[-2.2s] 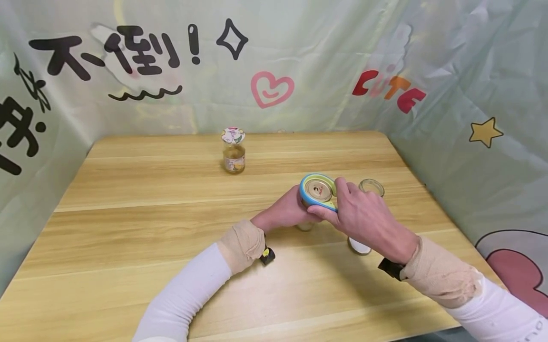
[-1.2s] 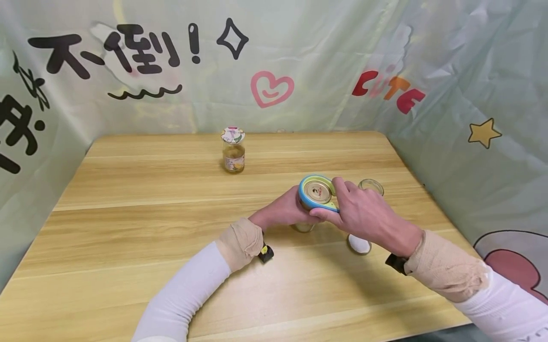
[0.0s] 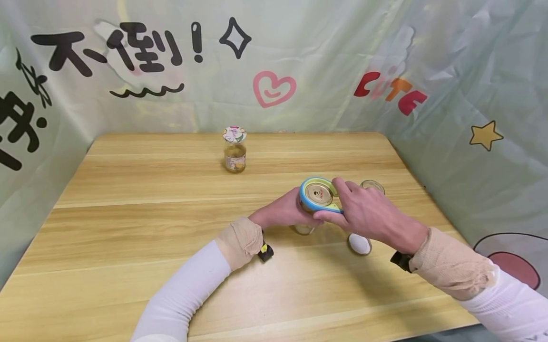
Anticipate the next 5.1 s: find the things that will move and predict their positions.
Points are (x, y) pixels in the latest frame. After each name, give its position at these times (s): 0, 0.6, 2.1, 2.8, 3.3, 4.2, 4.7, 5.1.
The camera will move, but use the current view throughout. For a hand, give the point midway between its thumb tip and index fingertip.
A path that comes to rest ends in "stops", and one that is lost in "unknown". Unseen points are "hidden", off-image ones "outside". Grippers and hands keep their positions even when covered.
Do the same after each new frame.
blue and green jar opener: (333, 203) (334, 204) (335, 205) (335, 204) (338, 203) (349, 214) (351, 230) (352, 241)
gold jar lid with white underside: (319, 195) (319, 196) (320, 197) (319, 196) (322, 195) (332, 205) (334, 221) (333, 232)
tall glass jar of pale fruit: (307, 217) (308, 218) (308, 220) (307, 219) (308, 218) (308, 211) (310, 206) (310, 203)
right hand: (334, 209) (335, 209) (334, 210) (334, 209) (337, 207) (348, 215) (349, 230) (345, 239)

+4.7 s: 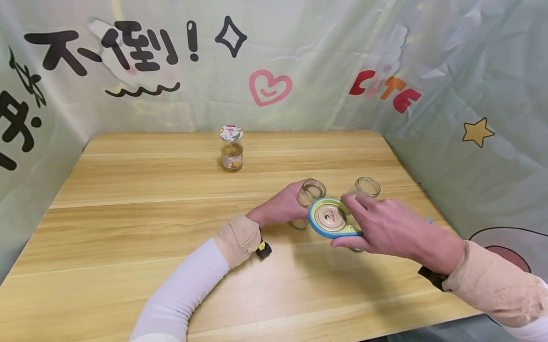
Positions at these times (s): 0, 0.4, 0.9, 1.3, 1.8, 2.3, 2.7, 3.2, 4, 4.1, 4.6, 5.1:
blue and green jar opener: (347, 226) (348, 237) (343, 248) (332, 245) (329, 245) (340, 261) stops
gold jar lid with white underside: (330, 218) (330, 228) (326, 240) (322, 241) (318, 241) (314, 242) (313, 240) (314, 238) (310, 233) stops
right hand: (345, 226) (342, 235) (336, 250) (334, 250) (331, 251) (332, 251) (328, 249) (329, 246) (329, 248) stops

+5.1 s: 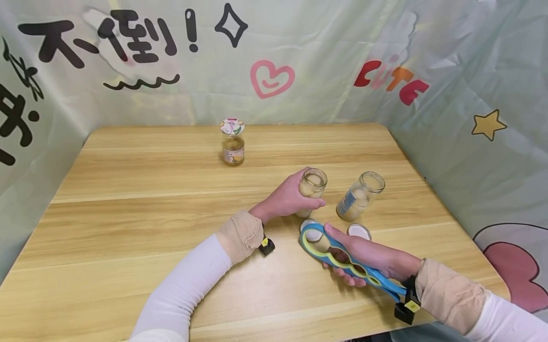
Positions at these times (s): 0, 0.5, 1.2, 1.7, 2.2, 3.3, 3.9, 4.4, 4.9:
left hand: (330, 192) (332, 191) (334, 190) (332, 191) (323, 193) (257, 125) (223, 118) (234, 131) (242, 133)
right hand: (331, 249) (330, 252) (329, 251) (331, 253) (329, 252) (325, 255) (326, 254) (327, 258) (330, 273)

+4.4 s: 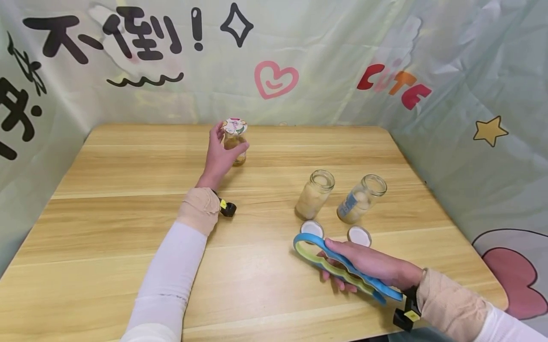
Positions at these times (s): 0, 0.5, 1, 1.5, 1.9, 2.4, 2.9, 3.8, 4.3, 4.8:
blue and green jar opener: (342, 265) (340, 269) (338, 269) (330, 267) (328, 264) (322, 258) (320, 257) (322, 233) (321, 219) (314, 212)
glass jar with pink label: (235, 148) (236, 147) (237, 148) (239, 150) (241, 152) (244, 158) (252, 170) (261, 183) (264, 189) (265, 196)
white jar lid with colorful print: (235, 126) (234, 128) (236, 129) (238, 131) (240, 134) (243, 140) (252, 151) (262, 165) (266, 171) (267, 178)
left hand: (237, 130) (245, 133) (246, 137) (246, 138) (249, 140) (254, 147) (267, 163) (274, 179) (278, 187) (282, 194)
right hand: (328, 259) (330, 274) (335, 282) (332, 281) (329, 271) (329, 268) (329, 268) (331, 243) (327, 226) (321, 220)

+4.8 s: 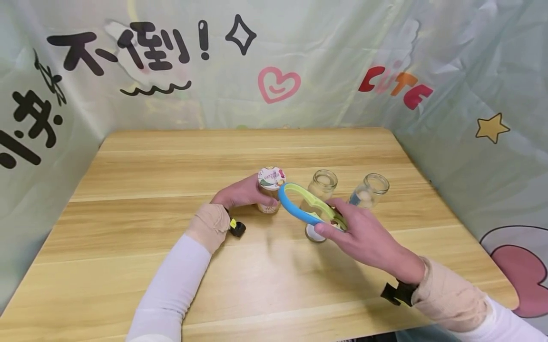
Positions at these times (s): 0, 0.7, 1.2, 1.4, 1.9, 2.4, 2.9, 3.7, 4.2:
blue and green jar opener: (317, 210) (302, 198) (299, 198) (299, 198) (296, 196) stops
glass jar with pink label: (270, 196) (270, 203) stops
right hand: (324, 217) (310, 205) (306, 204) (307, 205) (307, 209) (303, 210) stops

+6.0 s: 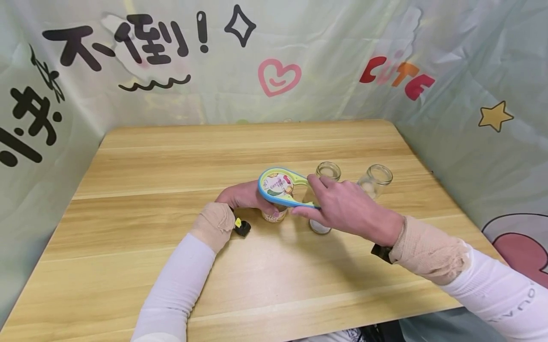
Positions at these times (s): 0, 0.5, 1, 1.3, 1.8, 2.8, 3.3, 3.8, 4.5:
blue and green jar opener: (297, 190) (297, 190) (298, 188) (298, 185) (304, 183) (307, 207) (306, 219) (305, 228) (312, 241)
glass jar with pink label: (274, 206) (274, 206) (274, 206) (274, 205) (275, 203) (276, 185) stops
white jar lid with colorful print: (277, 183) (276, 183) (277, 183) (277, 180) (282, 177) (284, 201) (282, 214) (283, 222) (282, 228)
right hand: (309, 202) (311, 202) (311, 200) (311, 197) (319, 195) (322, 217) (317, 227) (315, 239) (315, 243)

